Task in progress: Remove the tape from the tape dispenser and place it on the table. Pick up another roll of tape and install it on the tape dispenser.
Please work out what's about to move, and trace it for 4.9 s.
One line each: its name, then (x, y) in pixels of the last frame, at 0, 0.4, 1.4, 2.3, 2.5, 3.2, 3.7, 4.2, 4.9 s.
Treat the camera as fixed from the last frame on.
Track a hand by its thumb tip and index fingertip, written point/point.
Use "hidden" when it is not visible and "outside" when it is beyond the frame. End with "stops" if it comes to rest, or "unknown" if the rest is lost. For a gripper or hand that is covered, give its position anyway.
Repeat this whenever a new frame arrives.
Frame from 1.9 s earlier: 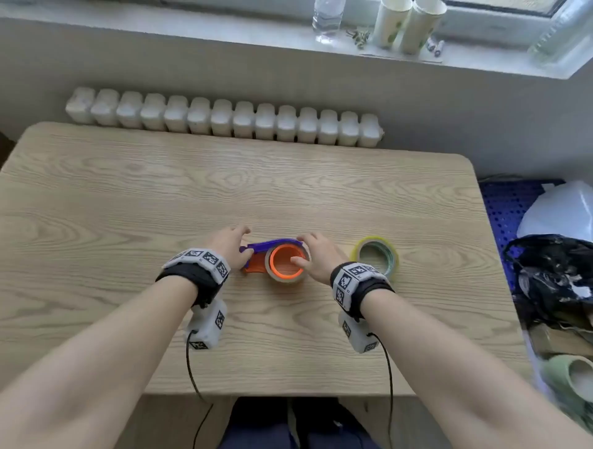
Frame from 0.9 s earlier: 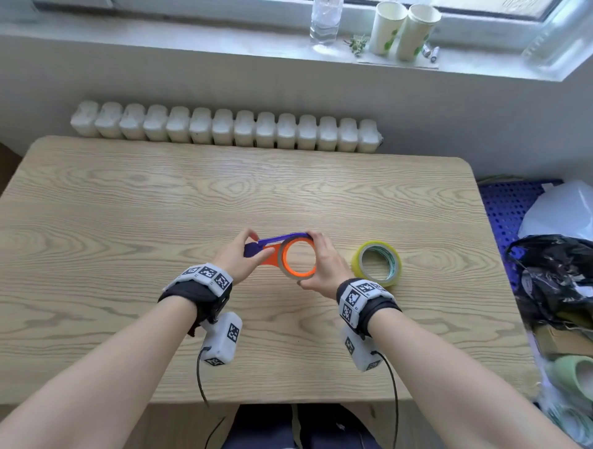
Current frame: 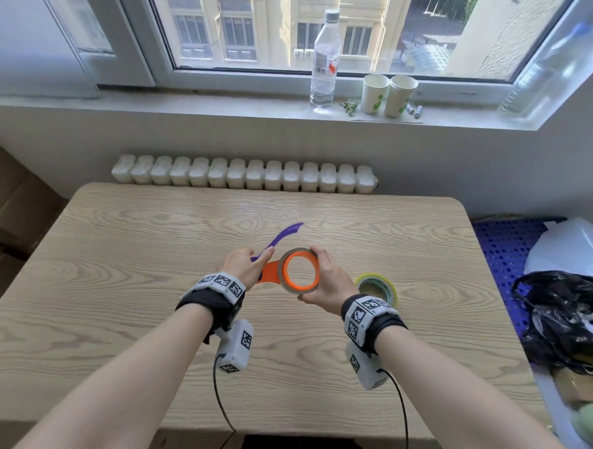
orange and purple tape dispenser: (280, 265) (273, 266) (235, 271) (290, 275) (303, 279) (303, 269) (301, 237) stops
thin brownish tape roll: (300, 270) (295, 270) (301, 292) (299, 303) stops
yellow tape roll: (375, 290) (375, 290) (375, 290) (375, 290) (370, 295) (377, 274) (347, 229) (322, 235) (324, 240)
left hand: (271, 247)/(258, 266) (260, 255)/(261, 271) (216, 263)/(215, 289) (274, 262)/(275, 282) (285, 267)/(288, 284) (286, 258)/(282, 280) (284, 228)/(281, 250) (283, 222)/(288, 225) (284, 217)/(294, 218)
right hand: (298, 296)/(311, 245) (293, 298)/(303, 247) (298, 314)/(313, 272) (335, 306)/(358, 272) (366, 320)/(375, 274) (371, 297)/(391, 255) (341, 256)/(359, 203) (319, 267)/(327, 209) (317, 259)/(339, 208)

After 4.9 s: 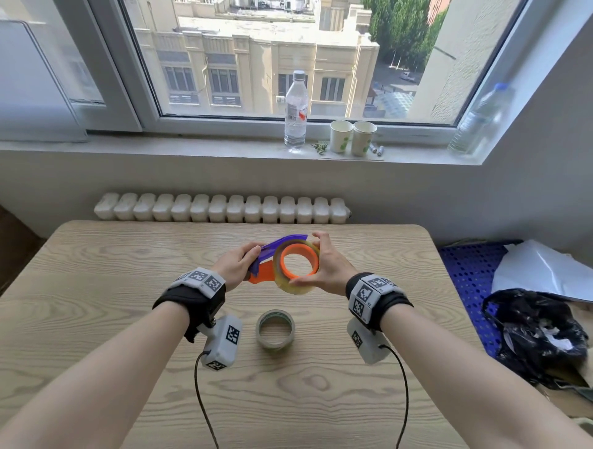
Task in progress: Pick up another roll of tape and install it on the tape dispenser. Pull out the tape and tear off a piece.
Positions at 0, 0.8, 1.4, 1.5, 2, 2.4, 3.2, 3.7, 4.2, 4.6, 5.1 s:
orange and purple tape dispenser: (276, 259) (277, 252) (292, 232) (293, 230) (288, 227) (285, 230) (295, 235) (290, 246) (291, 249) (299, 244) (296, 237)
yellow tape roll: (296, 265) (293, 271) (287, 254) (287, 251) (287, 254) (282, 257) (283, 262) (280, 265) (276, 274) (282, 270) (283, 263)
left hand: (259, 245)/(268, 246) (277, 267)/(243, 219) (288, 277)/(286, 258) (289, 271)/(290, 253) (295, 256)/(302, 245) (291, 246)/(297, 246) (298, 270)/(296, 249) (293, 256)/(295, 259) (287, 256)/(288, 267) (295, 263)/(293, 260) (296, 243)/(296, 250)
right hand: (290, 283)/(310, 235) (304, 260)/(304, 254) (302, 262)/(301, 263) (301, 258)/(297, 262) (304, 245)/(308, 242) (287, 243)/(294, 235) (297, 237)/(296, 238) (298, 225)/(298, 226) (303, 220)/(303, 222) (320, 210)/(321, 213) (315, 209)/(316, 212)

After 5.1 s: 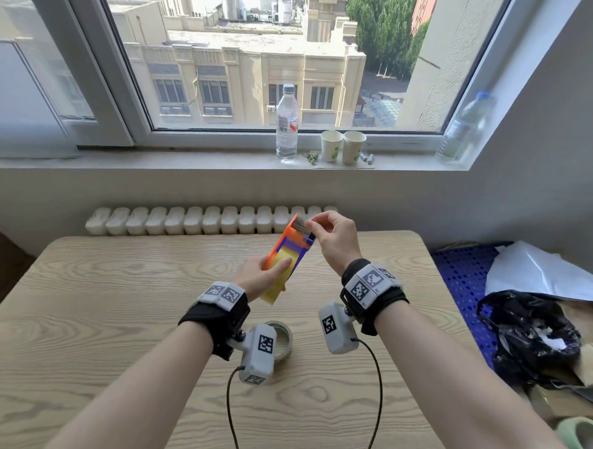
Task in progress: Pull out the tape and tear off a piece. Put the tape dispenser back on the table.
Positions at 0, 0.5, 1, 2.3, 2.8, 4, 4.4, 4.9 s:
orange and purple tape dispenser: (291, 248) (286, 242) (288, 241) (295, 261) (293, 260) (294, 259) (303, 247) (291, 245)
yellow tape roll: (279, 275) (277, 269) (280, 269) (276, 286) (271, 286) (274, 275) (283, 252) (269, 247)
left hand: (291, 255)/(291, 261) (290, 246)/(287, 255) (290, 255)/(289, 259) (287, 269)/(286, 278) (283, 265)/(283, 274) (267, 234)/(271, 258) (281, 255)/(284, 249) (288, 265)/(283, 266)
right hand: (309, 220)/(310, 223) (302, 222)/(304, 224) (305, 224)/(306, 227) (315, 229)/(319, 233) (320, 222)/(338, 219) (291, 275)/(291, 262) (290, 253)/(300, 247) (283, 251)/(288, 248)

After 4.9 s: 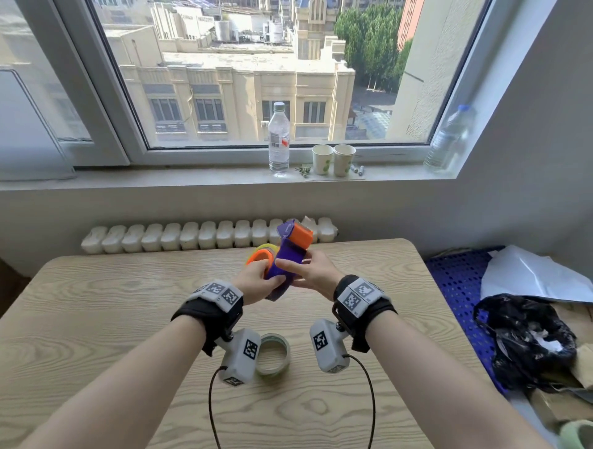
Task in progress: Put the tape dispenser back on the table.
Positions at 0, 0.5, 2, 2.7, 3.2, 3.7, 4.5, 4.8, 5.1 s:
orange and purple tape dispenser: (284, 256) (269, 274) (260, 280) (261, 277) (259, 277) (258, 279) (247, 284) (244, 293) (242, 312)
yellow tape roll: (263, 259) hidden hidden hidden hidden hidden hidden (221, 299) (217, 318)
left hand: (282, 276)/(277, 278) (271, 287)/(269, 290) (266, 275)/(254, 293) (266, 272)/(254, 288) (263, 273)/(246, 287) (262, 272)/(242, 287) (243, 286)/(238, 298) (240, 308)/(234, 307) (237, 329)/(227, 326)
right hand: (277, 262)/(281, 260) (306, 230)/(299, 243) (299, 247)/(295, 247) (292, 246)/(293, 246) (293, 252)/(295, 250) (289, 256)/(288, 253) (285, 272)/(285, 271) (286, 285)/(287, 283) (284, 316)/(286, 318)

